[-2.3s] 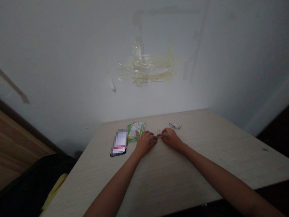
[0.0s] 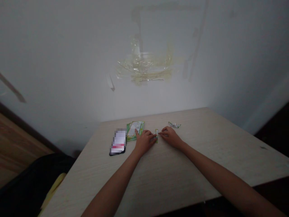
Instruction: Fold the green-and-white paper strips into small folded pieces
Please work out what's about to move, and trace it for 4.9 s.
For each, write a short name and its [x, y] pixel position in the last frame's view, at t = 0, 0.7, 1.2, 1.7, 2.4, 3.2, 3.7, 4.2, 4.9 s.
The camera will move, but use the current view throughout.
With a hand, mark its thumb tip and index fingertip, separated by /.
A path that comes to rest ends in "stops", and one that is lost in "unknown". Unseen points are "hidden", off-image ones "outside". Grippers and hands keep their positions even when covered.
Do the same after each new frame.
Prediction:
right hand: [161, 135]/[158, 134] [161, 136]/[158, 135] [160, 134]/[158, 133] [160, 132]/[158, 129] [160, 136]/[158, 136] [160, 140]/[160, 142] [159, 144]/[161, 146] [159, 141]/[159, 142] [160, 139]/[158, 139]

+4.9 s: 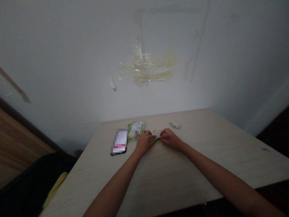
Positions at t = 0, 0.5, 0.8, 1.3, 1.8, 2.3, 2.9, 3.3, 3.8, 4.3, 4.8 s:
right hand: [160, 140]/[159, 139] [160, 137]/[158, 136] [159, 135]/[157, 134] [158, 132]/[157, 131] [158, 132]/[156, 130] [159, 133]/[157, 133] [160, 138]/[158, 138] [161, 140]/[159, 141] [162, 143]/[160, 144] stops

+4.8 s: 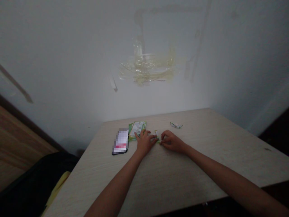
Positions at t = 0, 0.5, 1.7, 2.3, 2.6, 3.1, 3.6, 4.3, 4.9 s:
right hand: [162, 144]/[161, 145] [163, 142]/[161, 142] [160, 135]/[158, 133] [158, 132]/[157, 130] [160, 131]/[158, 131] [160, 136]/[159, 137] [162, 140]/[161, 141] [162, 143]/[161, 146] [163, 143]/[161, 145]

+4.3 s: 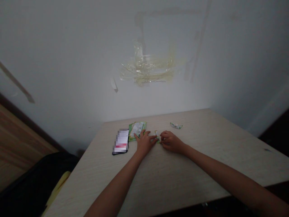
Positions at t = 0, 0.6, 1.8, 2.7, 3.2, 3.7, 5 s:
right hand: [162, 144]/[161, 146] [163, 143]/[161, 145] [159, 135]/[159, 136] [159, 136]/[158, 137] [159, 136]/[158, 136] [159, 136]/[159, 135] [162, 135]/[160, 135]

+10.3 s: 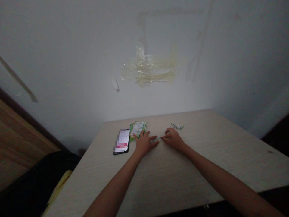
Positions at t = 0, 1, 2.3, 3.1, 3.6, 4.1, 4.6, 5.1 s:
right hand: [163, 138]/[163, 138] [159, 136]/[157, 134] [163, 140]/[162, 140] [163, 140]/[160, 141] [162, 141]/[159, 142] [163, 140]/[160, 140] stops

